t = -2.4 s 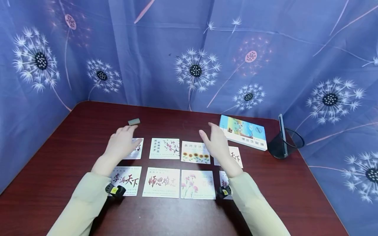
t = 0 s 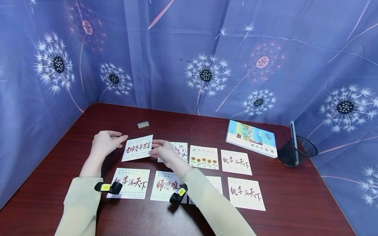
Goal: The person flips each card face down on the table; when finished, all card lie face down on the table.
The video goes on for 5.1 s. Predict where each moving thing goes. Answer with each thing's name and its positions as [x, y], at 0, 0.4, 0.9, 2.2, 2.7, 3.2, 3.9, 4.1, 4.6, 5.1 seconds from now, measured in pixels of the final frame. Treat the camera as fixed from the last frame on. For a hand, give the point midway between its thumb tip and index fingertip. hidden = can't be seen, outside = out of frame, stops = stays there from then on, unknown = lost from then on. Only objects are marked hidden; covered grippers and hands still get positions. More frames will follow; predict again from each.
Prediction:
right hand: [151, 147] [149, 143] [147, 138] [191, 144] [196, 145] [193, 151] [193, 150] [193, 149] [192, 149] [189, 147]

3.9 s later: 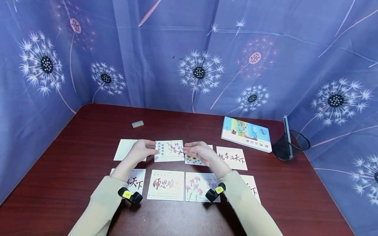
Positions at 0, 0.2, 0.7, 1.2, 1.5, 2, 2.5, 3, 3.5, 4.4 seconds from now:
left hand: [159, 147] [159, 147] [159, 148] [164, 143] [174, 137] [180, 137] [171, 134] [158, 140] [156, 144] [191, 146]
right hand: [188, 148] [189, 147] [187, 147] [184, 145] [183, 142] [180, 141] [180, 140] [199, 141] [211, 143] [220, 149]

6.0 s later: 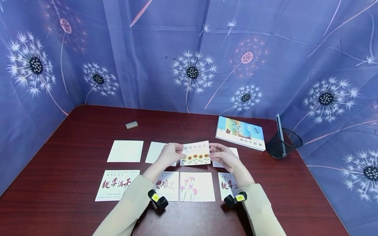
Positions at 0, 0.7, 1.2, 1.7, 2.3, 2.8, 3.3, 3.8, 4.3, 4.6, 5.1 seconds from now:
sunflower card: [196, 153] [196, 153] [197, 151] [197, 151] [196, 150] [191, 146] [190, 149] [194, 154] stops
left hand: [187, 152] [192, 147] [206, 143] [207, 143] [205, 140] [197, 134] [184, 137] [184, 146] [185, 149] [185, 150] [194, 148]
right hand: [211, 150] [211, 150] [211, 146] [209, 146] [207, 144] [210, 144] [220, 143] [235, 146] [239, 148] [239, 148] [242, 148]

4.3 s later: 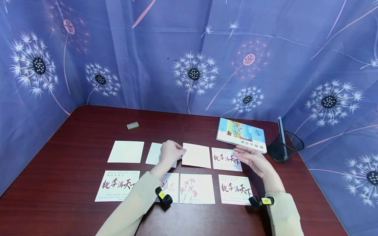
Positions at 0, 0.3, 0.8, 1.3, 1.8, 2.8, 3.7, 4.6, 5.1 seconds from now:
left hand: [186, 150] [186, 151] [194, 149] [215, 152] [221, 154] [219, 156] [219, 157] [229, 149] [234, 148]
right hand: [240, 150] [239, 150] [243, 150] [247, 153] [247, 155] [245, 156] [242, 156] [240, 151] [239, 149]

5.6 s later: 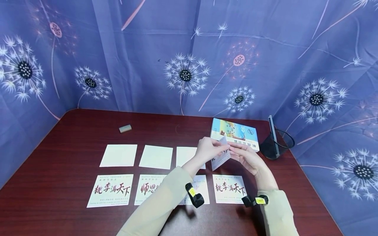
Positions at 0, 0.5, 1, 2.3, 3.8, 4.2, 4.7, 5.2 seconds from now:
left hand: [228, 145] [225, 145] [213, 150] [212, 157] [129, 166] [107, 166] [100, 172] [99, 172]
right hand: [231, 146] [229, 147] [232, 146] [234, 146] [156, 174] [138, 178] [135, 183] [136, 184]

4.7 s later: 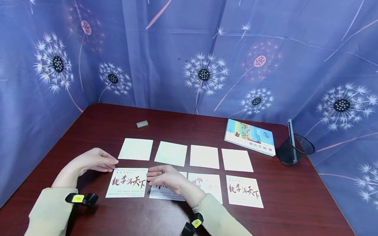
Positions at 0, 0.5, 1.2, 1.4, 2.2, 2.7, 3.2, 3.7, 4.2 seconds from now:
right hand: [151, 177] [152, 178] [151, 177] [150, 177] [152, 176] [151, 174] [149, 171] [143, 170] [140, 171]

